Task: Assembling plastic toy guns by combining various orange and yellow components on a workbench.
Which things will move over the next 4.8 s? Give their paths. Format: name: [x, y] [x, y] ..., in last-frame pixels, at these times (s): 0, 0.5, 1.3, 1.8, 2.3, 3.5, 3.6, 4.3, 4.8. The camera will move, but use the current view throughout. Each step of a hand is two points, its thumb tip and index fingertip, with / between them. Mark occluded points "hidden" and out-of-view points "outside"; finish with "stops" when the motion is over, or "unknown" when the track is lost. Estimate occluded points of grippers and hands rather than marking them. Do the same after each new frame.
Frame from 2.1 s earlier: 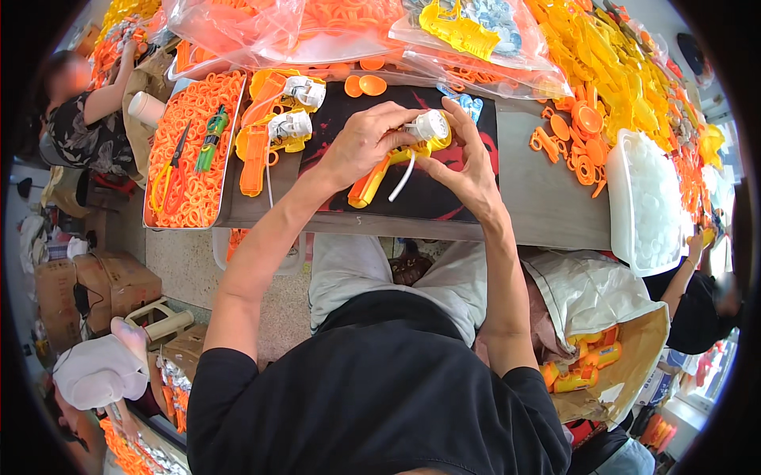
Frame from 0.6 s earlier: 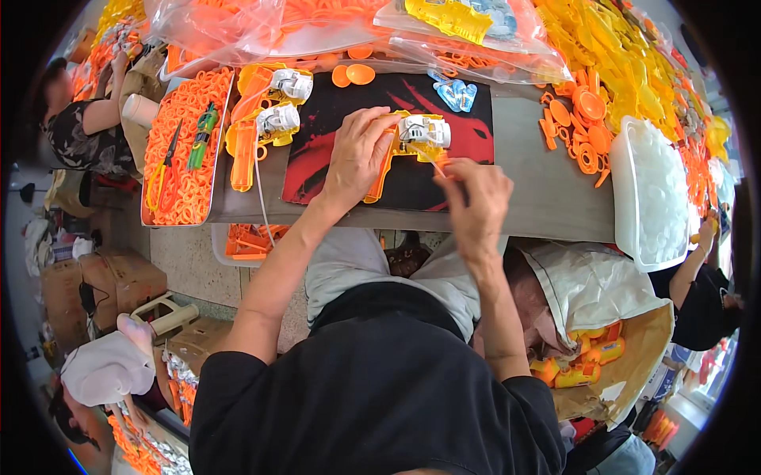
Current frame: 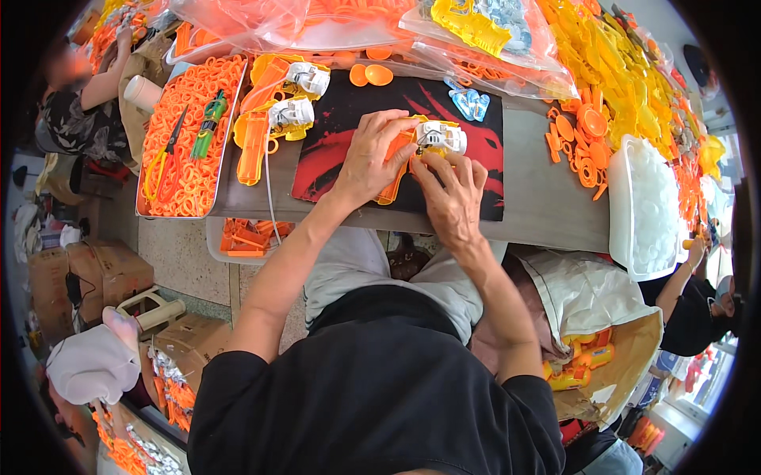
yellow and orange toy gun assembly: [413, 140] [407, 139] [409, 135] [411, 136] [401, 140] [398, 139] [401, 139] [391, 160] [365, 117]
orange ring trigger: hidden hidden [406, 161] [408, 165] [404, 162] [389, 150] [391, 152] hidden hidden
round orange cap: [378, 75] [378, 75] [378, 75] [378, 75] [378, 75] [378, 75] [378, 75] [378, 73] [478, 121]
round orange cap: [358, 75] [358, 75] [358, 75] [358, 75] [358, 75] [358, 75] [358, 75] [360, 76] [467, 101]
left hand: [411, 143]/[414, 122] [409, 144]/[410, 123] [402, 140]/[413, 128] [401, 153]/[423, 149] [434, 204]/[444, 191] [413, 134]/[427, 114] [411, 136]/[426, 116] [400, 194]/[414, 157] [373, 146]/[385, 109]
right hand: [423, 181]/[417, 161] [426, 183]/[415, 158] [432, 142]/[435, 117] [432, 142]/[435, 117] [434, 145]/[434, 117] [431, 158]/[456, 100] [429, 158]/[453, 101] [378, 93]/[364, 73] [463, 156]/[451, 134]

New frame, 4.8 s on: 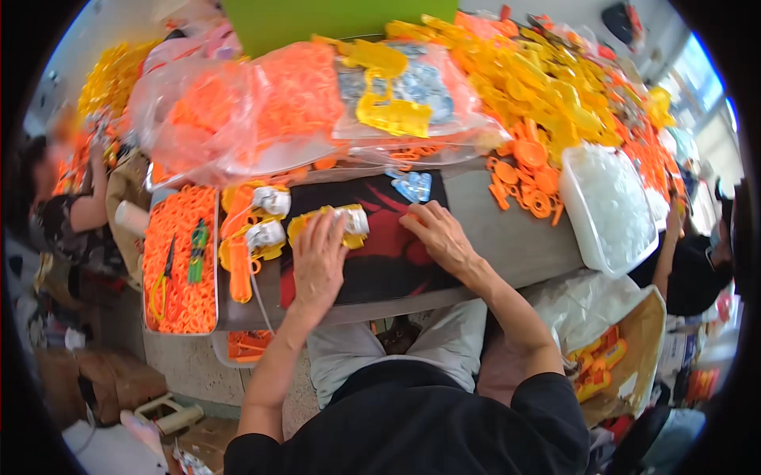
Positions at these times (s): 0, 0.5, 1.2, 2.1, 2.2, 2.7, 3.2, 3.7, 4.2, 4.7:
yellow and orange toy gun assembly: [327, 226] [315, 183] stops
round orange cap: [420, 200] [501, 219] stops
round orange cap: [408, 186] [490, 187] stops
yellow toy gun shell half: hidden hidden [422, 31] [415, 183] [367, 243] [335, 230] [341, 227] [341, 229] [341, 237] [341, 237]
white motor unit with tube: hidden hidden hidden hidden hidden hidden hidden [264, 333] [287, 349] [375, 335]
orange battery box grip: hidden hidden hidden hidden hidden hidden hidden hidden [322, 360] [340, 335]
left hand: [340, 248]/[342, 214] [359, 219]/[367, 202] [366, 235]/[374, 215] [355, 227]/[354, 210] [329, 253]/[314, 234] [332, 291]/[337, 285] [287, 342]/[289, 331] [269, 339]/[263, 325] [267, 355]/[283, 322] [304, 380]/[314, 361]
right hand: [421, 234]/[404, 219] [493, 126]/[494, 121] [411, 43]/[415, 31] [435, 195]/[432, 172] [380, 288]/[370, 253] [373, 247]/[361, 230] [379, 246]/[372, 235] [378, 248]/[371, 238] [317, 353]/[311, 329] [378, 327]/[366, 326]

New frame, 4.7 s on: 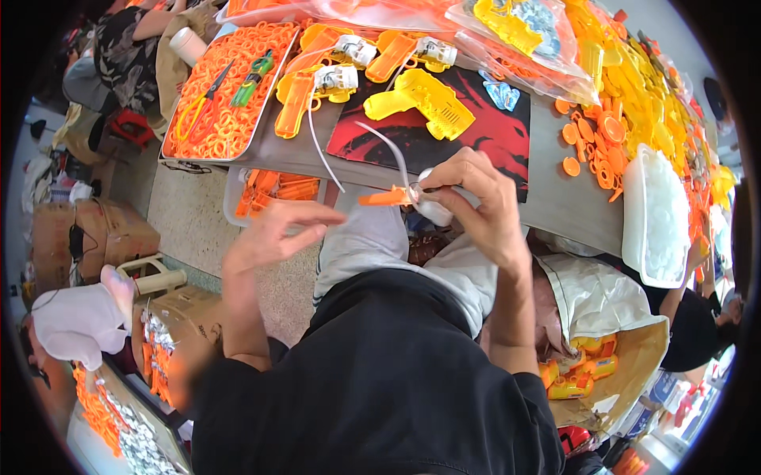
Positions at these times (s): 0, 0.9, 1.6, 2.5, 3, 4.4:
yellow toy gun shell half: [426, 100] [440, 99] [427, 110] [459, 115] [433, 112] [445, 113]
white motor unit with tube: [433, 202] [523, 135] hidden hidden [487, 116] [483, 134]
orange battery box grip: [385, 197] [469, 155] [542, 167] [542, 167] [542, 167] [521, 86]
left hand: [320, 239]/[339, 223] [455, 90]/[465, 74] [425, 103]/[428, 85] [435, 114]/[448, 97] [434, 121]/[431, 112] [459, 122]/[450, 111]
right hand: [437, 196]/[429, 185] [573, 131]/[552, 126] [458, 126]/[459, 126] [465, 129]/[471, 128] [463, 114]/[472, 107] [525, 90]/[541, 79]

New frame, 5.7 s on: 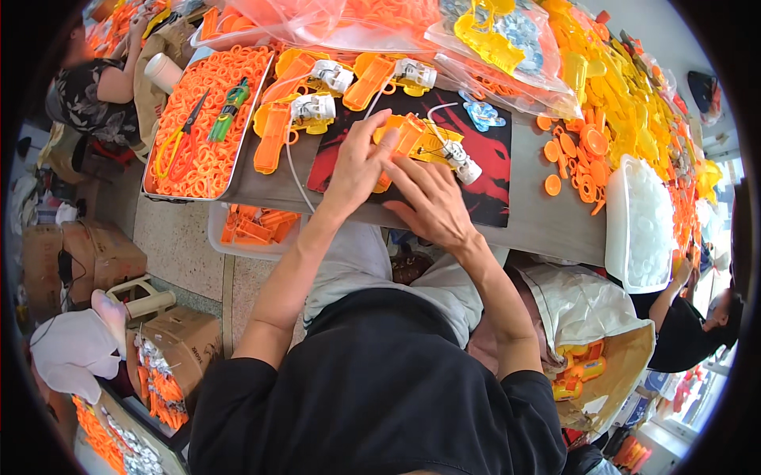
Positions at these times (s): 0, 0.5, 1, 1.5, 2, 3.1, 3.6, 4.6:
yellow toy gun shell half: [419, 140] [420, 142] [417, 136] [406, 134] [401, 134] [420, 147] [416, 153] [415, 157]
white motor unit with tube: [463, 164] [463, 164] [463, 164] [442, 142] hidden [454, 169] [455, 155] [413, 135]
orange battery box grip: [398, 145] [396, 145] [392, 146] [394, 155] [399, 153] [395, 151] [394, 155] [374, 181]
left hand: [398, 134]/[391, 115] [394, 165]/[396, 129] [391, 162]/[395, 140] [393, 170]/[397, 152] [400, 171]/[402, 155] [398, 167]/[398, 153] [391, 174]/[392, 162] [409, 149]/[417, 117]
right hand: [403, 194]/[392, 164] [415, 109]/[429, 116] [457, 209]/[445, 201] [430, 134]/[431, 130] [428, 142]/[423, 132] [448, 192]/[465, 155] [451, 177]/[461, 152] [415, 152]/[421, 146]

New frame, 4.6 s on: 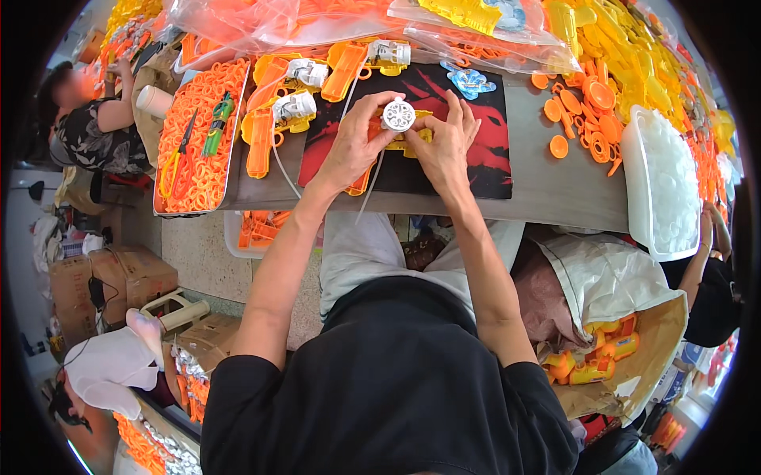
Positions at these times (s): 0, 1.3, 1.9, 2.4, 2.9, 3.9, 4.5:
yellow toy gun shell half: [405, 138] [403, 141] [406, 137] [406, 128] [411, 138] [393, 121] [395, 131]
white motor unit with tube: [398, 115] [409, 115] [420, 114] [417, 104] [430, 130] [423, 128] [422, 131]
orange battery box grip: [363, 169] [360, 166] [363, 161] [373, 161] [383, 161] [378, 138] [382, 130]
left hand: [396, 130]/[398, 97] [397, 135]/[406, 97] [402, 128]/[419, 99] [401, 123]/[414, 86] [408, 123]/[412, 95] [406, 165]/[412, 147] [403, 159]/[411, 123]
right hand: [406, 132]/[412, 126] [412, 162]/[432, 99] [417, 156]/[439, 95] [403, 144]/[433, 89] [430, 162]/[451, 110] [422, 143]/[427, 121] [480, 140]/[492, 117]

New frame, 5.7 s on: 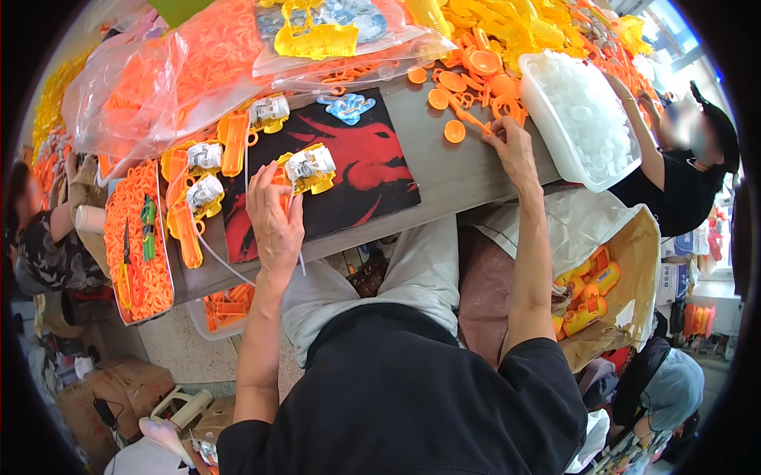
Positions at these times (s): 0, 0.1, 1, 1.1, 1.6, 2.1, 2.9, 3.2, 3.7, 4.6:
yellow toy gun shell half: [289, 175] [287, 177] [284, 174] [287, 173] [287, 175] [288, 176] [277, 190] [389, 130] [398, 71] [398, 71]
orange battery box grip: [278, 190] [277, 193] [272, 203] [277, 211] [280, 221] [283, 222] [275, 222] [382, 155] [403, 89] [403, 89]
orange ring trigger: [503, 109] [498, 112] [283, 196] hidden hidden hidden hidden hidden hidden hidden
left hand: [296, 197]/[288, 190] [296, 196]/[286, 191] [288, 182]/[277, 177] [291, 181]/[278, 175] [299, 178]/[281, 179] [296, 179]/[279, 180] [280, 220]/[264, 208] [287, 163]/[275, 143] [302, 153]/[288, 122] [314, 159]/[299, 130]
right hand: [481, 136]/[492, 129] [486, 135]/[496, 125] [308, 210]/[298, 197] [316, 212]/[299, 196] [319, 213]/[297, 196] [313, 217]/[299, 200] [292, 204]/[284, 164] [399, 143]/[405, 113] [408, 53]/[415, 29] outside

